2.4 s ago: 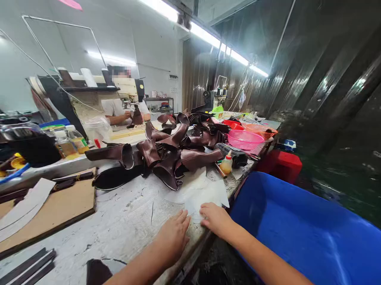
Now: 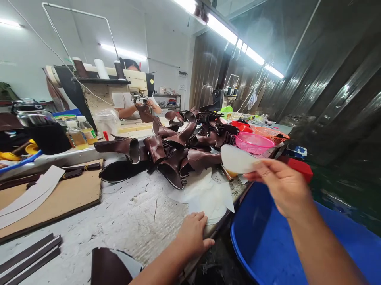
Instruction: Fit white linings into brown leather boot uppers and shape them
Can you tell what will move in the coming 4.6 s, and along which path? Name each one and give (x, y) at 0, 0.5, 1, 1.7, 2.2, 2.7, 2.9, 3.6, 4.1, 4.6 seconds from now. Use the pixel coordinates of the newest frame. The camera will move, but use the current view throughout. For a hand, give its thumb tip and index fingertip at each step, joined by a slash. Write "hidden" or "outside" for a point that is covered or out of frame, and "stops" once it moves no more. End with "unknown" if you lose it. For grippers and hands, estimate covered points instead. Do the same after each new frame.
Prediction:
brown leather boot upper: (113, 268) (113, 268) outside outside outside outside outside outside outside outside
white toe lining piece: (238, 160) (182, 240) outside outside outside outside outside outside outside outside
left hand: (213, 244)/(207, 217) (173, 236)/(169, 243) outside outside unknown
right hand: (255, 169)/(250, 166) (200, 251)/(198, 251) (87, 277)/(94, 282) outside outside outside outside outside outside outside

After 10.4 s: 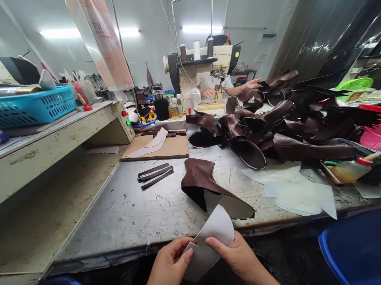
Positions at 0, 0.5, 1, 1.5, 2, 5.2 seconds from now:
brown leather boot upper: (207, 185) (207, 185) (207, 185) (207, 185) (211, 177) (212, 180)
white curved heel lining: (210, 241) (208, 242) (210, 243) (215, 236) (200, 198) (191, 182)
left hand: (197, 247)/(200, 247) (200, 247)/(202, 246) (202, 256)/(207, 250) (204, 240)/(207, 249) (184, 178)/(188, 175) (201, 173)/(198, 169)
right hand: (207, 238)/(202, 236) (203, 237)/(206, 246) (204, 238)/(207, 249) (207, 239)/(203, 242) (196, 195)/(197, 191) unknown

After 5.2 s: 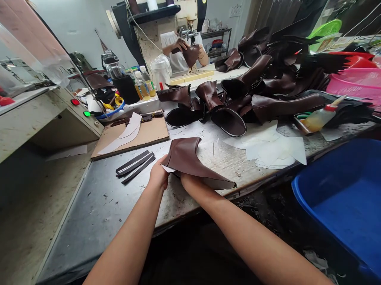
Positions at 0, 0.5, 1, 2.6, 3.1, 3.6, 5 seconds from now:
brown leather boot upper: (190, 162) (188, 160) (195, 146) (161, 176) stops
white toe lining piece: (220, 184) (215, 181) (206, 148) (135, 213) (134, 211) (133, 210) (132, 185)
white curved heel lining: (168, 169) (168, 167) (181, 153) (176, 193) hidden hidden hidden
left hand: (176, 157)/(175, 153) (173, 156)/(171, 152) (178, 147)/(182, 140) unknown

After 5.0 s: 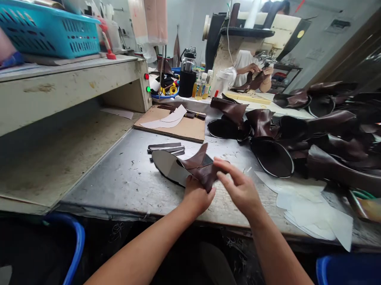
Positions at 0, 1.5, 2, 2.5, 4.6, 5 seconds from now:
brown leather boot upper: (193, 167) (250, 147) (233, 161) (219, 173) (220, 180) (220, 180)
white toe lining piece: (163, 162) (231, 155) (223, 160) (218, 162) (185, 158) (185, 158)
dark narrow strip: (177, 154) (177, 154) (177, 154) (177, 154) (227, 219) (247, 203)
right hand: (216, 174)/(210, 163) (248, 165)/(239, 132) (304, 168)/(254, 136) (271, 163)/(264, 169) (220, 217)/(213, 220) (255, 219)/(250, 226)

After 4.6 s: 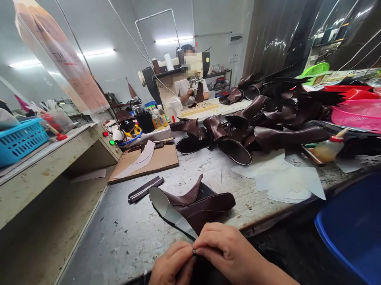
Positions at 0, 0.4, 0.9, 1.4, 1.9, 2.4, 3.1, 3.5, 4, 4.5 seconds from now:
brown leather boot upper: (196, 208) (196, 208) (204, 211) (203, 212) (205, 212) (204, 213) (197, 219) (199, 227) (192, 216) (193, 231)
dark narrow strip: (194, 252) (204, 228) (231, 158) (228, 172) (229, 191) (229, 191) (224, 196) (222, 206) (223, 218) (202, 239)
left hand: (196, 260)/(206, 258) (191, 222)/(194, 222) (232, 145)/(235, 146) (234, 163)/(239, 168) (225, 187)/(228, 196) (225, 188)/(227, 197) (220, 198)/(221, 202) (211, 201)/(218, 207) (215, 215)/(219, 219) (186, 231)/(191, 235)
right hand: (195, 250)/(192, 257) (226, 233)/(225, 242) (236, 197)/(233, 196) (231, 194)/(230, 200) (233, 193)/(235, 202) (233, 193)/(234, 202) (228, 197)/(220, 195) (226, 209)/(217, 199) (222, 218)/(216, 217) (213, 253)/(210, 260)

